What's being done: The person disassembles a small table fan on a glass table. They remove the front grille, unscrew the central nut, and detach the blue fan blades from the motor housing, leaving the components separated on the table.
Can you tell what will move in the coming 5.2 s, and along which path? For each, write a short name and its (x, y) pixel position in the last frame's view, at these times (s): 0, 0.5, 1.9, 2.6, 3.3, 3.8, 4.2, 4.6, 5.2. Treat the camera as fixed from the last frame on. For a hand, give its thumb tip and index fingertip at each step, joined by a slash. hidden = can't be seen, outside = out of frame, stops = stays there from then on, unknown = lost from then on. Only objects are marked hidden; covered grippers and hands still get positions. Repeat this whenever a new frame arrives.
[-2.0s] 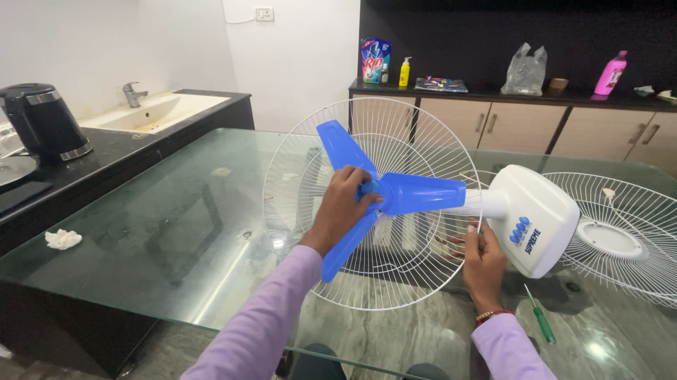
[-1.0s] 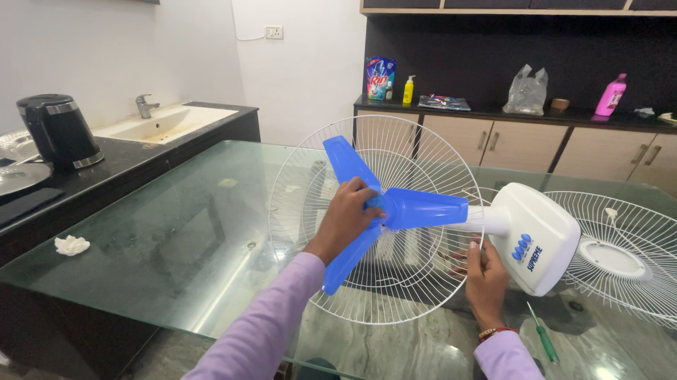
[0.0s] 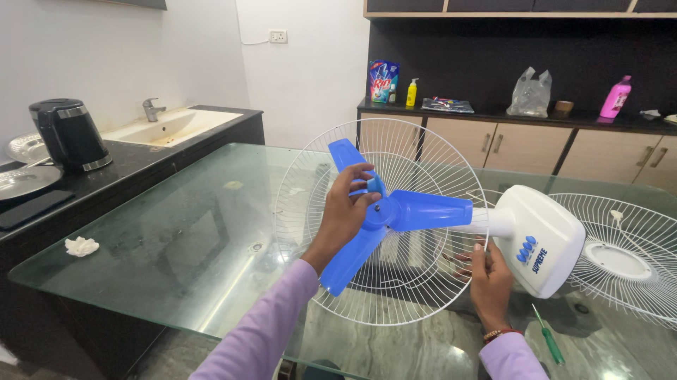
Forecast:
small blue cap nut: (373, 186) (358, 202) (240, 245) (242, 221) (246, 212) stops
left hand: (377, 196)/(373, 167) (360, 211)/(361, 193) (239, 251)/(233, 242) (244, 227)/(238, 225) (248, 221)/(237, 207) (272, 215)/(276, 210) (275, 229)/(281, 221) (284, 224)/(290, 217) (289, 223)/(294, 210)
right hand: (477, 247)/(476, 234) (479, 249)/(476, 239) (486, 250)/(482, 242) (483, 246)/(482, 239) (484, 246)/(482, 240) (480, 246)/(482, 236) (480, 249)/(483, 235) (480, 248)/(484, 235) (483, 251)/(490, 238)

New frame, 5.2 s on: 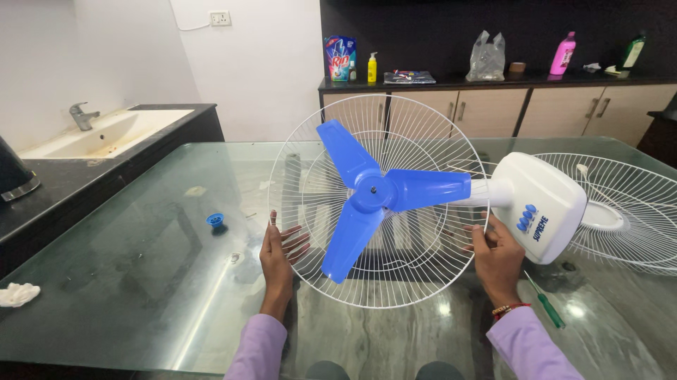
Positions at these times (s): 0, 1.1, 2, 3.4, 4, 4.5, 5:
left hand: (271, 227)/(274, 211) (285, 234)/(269, 221) (301, 242)/(276, 221) (385, 229)/(350, 198) (358, 218)/(334, 186) (376, 230)/(340, 199) (402, 243)/(349, 212)
right hand: (476, 226)/(480, 212) (474, 228)/(482, 213) (476, 234)/(479, 212) (398, 188)/(399, 164) (400, 213)/(409, 203) (394, 216)/(404, 217) (403, 184)/(398, 155)

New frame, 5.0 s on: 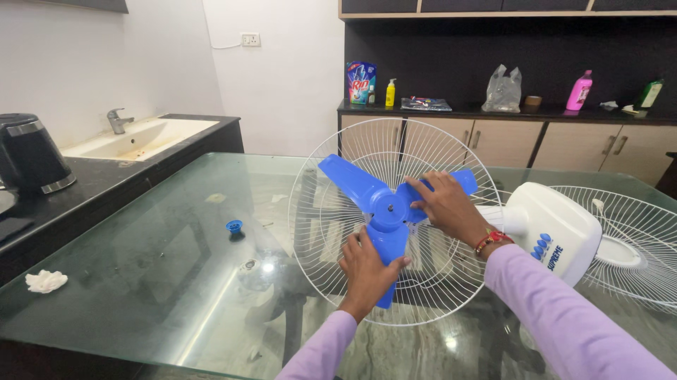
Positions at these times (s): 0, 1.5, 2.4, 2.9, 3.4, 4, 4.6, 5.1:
left hand: (409, 261)/(360, 227) (361, 245)/(338, 196) (364, 226)/(344, 211) (362, 215)/(341, 194) (382, 242)/(371, 224) (384, 239)/(371, 221) (388, 257)/(358, 211) (383, 256)/(357, 206)
right hand: (413, 204)/(410, 177) (425, 205)/(431, 204) (405, 214)/(412, 209) (401, 214)/(408, 209) (416, 218)/(410, 227) (419, 230)/(389, 182) (416, 240)/(395, 187) (410, 244)/(412, 182)

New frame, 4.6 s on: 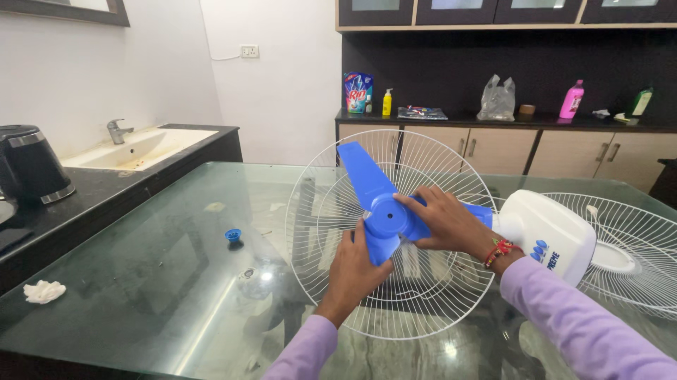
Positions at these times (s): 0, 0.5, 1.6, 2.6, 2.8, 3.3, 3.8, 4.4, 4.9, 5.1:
blue three-blade fan propeller: (389, 216) (391, 215) (389, 216) (393, 207) (387, 209) (368, 238) (362, 234) (334, 229) (288, 228) (249, 221)
left hand: (387, 263)/(357, 217) (382, 262)/(356, 212) (387, 246)/(369, 206) (393, 244)/(361, 187) (395, 256)/(365, 195) (358, 282)/(337, 219) (351, 276)/(332, 219) (331, 276)/(305, 223) (281, 259)/(270, 232) (241, 249)/(244, 237)
right hand: (416, 246)/(394, 193) (409, 249)/(410, 188) (407, 222)/(411, 207) (414, 223)/(414, 215) (411, 222)/(405, 219) (396, 243)/(393, 239) (469, 215)/(450, 222) (458, 261)/(459, 248) (477, 255)/(503, 236) (478, 255)/(507, 237)

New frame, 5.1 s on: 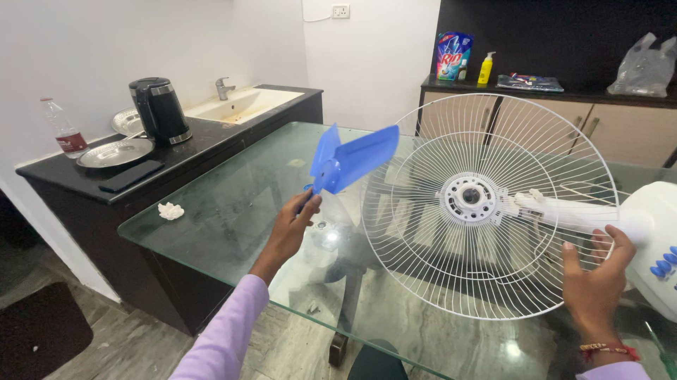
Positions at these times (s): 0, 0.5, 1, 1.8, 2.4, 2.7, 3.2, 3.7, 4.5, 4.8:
blue three-blade fan propeller: (326, 174) (282, 183) (285, 210) (290, 210) (293, 210) (293, 209) (294, 208) (292, 207) (292, 201) (292, 201)
left hand: (317, 198)/(319, 189) (286, 202)/(264, 189) (289, 224)/(268, 220) (287, 224)/(263, 205) (305, 227)/(293, 206) (306, 223)/(297, 206) (304, 228)/(298, 207) (303, 226)/(296, 204) (386, 208)/(355, 185) (377, 210)/(354, 186)
right hand: (566, 247)/(609, 231) (571, 250)/(613, 235) (570, 252)/(611, 237) (568, 253)/(611, 238) (568, 253)/(610, 236) (566, 251)/(608, 236) (565, 249)/(608, 231) (563, 249)/(607, 231) (586, 245)/(620, 234) (594, 243)/(605, 232)

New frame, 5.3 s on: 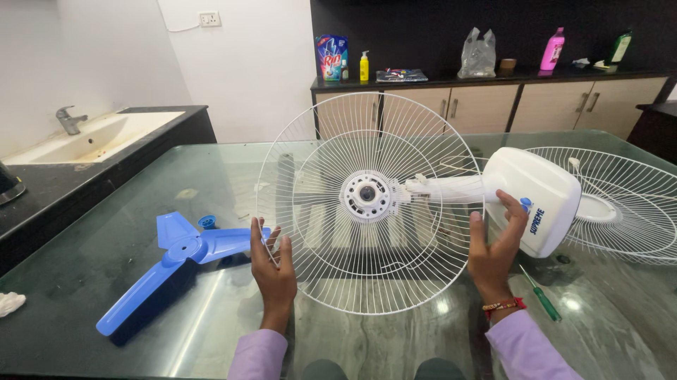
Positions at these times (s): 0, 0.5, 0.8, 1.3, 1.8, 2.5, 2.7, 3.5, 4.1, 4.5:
left hand: (285, 239)/(254, 219) (319, 256)/(300, 230) (369, 221)/(346, 191) (381, 211)/(355, 189) (378, 210)/(355, 189) (378, 204)/(354, 190) (378, 206)/(353, 190) (385, 203)/(359, 184) (385, 200)/(352, 191) (370, 217)/(362, 184)
right hand: (476, 216)/(500, 195) (457, 223)/(474, 200) (458, 224)/(475, 201) (460, 220)/(497, 193) (383, 221)/(390, 182) (374, 240)/(389, 192) (376, 261)/(388, 193) (375, 265)/(391, 194) stops

